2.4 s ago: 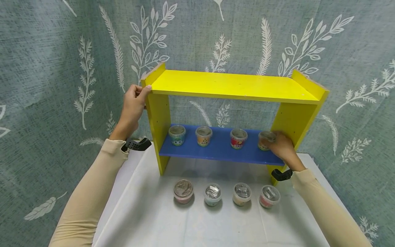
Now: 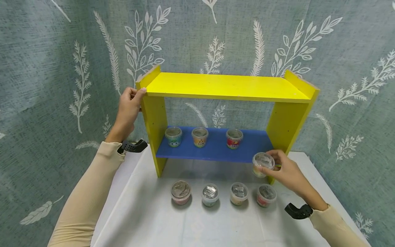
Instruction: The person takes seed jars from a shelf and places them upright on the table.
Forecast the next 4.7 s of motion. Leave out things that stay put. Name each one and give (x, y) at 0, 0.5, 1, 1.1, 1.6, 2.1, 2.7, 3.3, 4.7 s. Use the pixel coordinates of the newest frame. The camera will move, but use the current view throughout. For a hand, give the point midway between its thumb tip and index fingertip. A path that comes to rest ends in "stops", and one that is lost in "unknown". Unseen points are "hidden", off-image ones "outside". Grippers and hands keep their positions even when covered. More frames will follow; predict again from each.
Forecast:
seed jar with yellow label: (263, 164) (262, 174) (260, 187) (260, 189) (259, 199) (256, 207) (255, 213) stops
right hand: (258, 160) (256, 170) (254, 182) (254, 184) (252, 196) (249, 203) (248, 208) (248, 208) (256, 172)

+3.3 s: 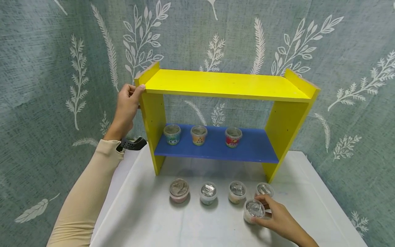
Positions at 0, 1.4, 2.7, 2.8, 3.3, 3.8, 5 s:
right hand: (246, 206) (255, 171) (237, 139) (237, 137) (233, 134) (229, 133) (229, 133)

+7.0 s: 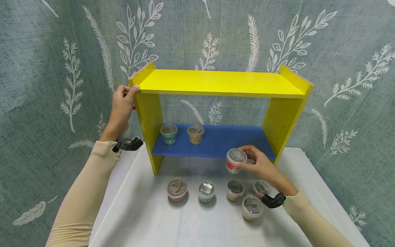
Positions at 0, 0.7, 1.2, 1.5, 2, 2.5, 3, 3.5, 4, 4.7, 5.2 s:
seed jar with red label: (236, 160) (236, 171) (238, 180) (238, 187) (238, 194) (235, 198) (229, 203) (225, 205) stops
right hand: (232, 156) (232, 167) (234, 176) (234, 183) (234, 190) (231, 194) (224, 200) (218, 203) (217, 205) (220, 203) (217, 196)

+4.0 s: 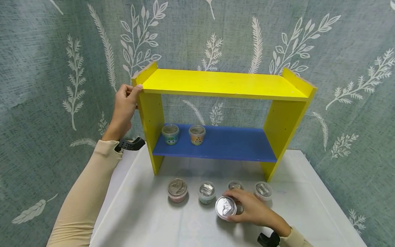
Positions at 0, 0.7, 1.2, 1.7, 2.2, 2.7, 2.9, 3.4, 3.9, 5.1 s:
right hand: (219, 206) (222, 204) (219, 198) (218, 181) (213, 169) (207, 156) (206, 152) (201, 143) (197, 136) (193, 130)

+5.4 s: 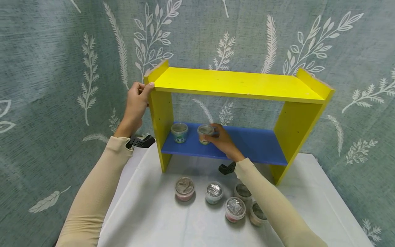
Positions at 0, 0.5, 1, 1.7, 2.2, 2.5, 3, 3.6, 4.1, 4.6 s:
seed jar with orange label: (206, 134) (206, 135) (209, 135) (213, 141) (213, 145) (213, 148) (214, 156) (212, 167) (210, 180) (211, 194)
right hand: (201, 130) (201, 130) (205, 130) (209, 136) (209, 141) (209, 145) (209, 152) (208, 164) (206, 177) (206, 192)

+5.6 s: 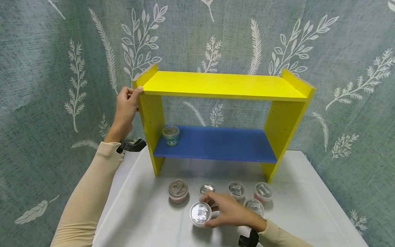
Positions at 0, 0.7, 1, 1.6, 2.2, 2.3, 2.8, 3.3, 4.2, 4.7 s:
right hand: (197, 213) (197, 211) (199, 208) (198, 186) (189, 171) (186, 167) (176, 149) (172, 134) (168, 130) (166, 130)

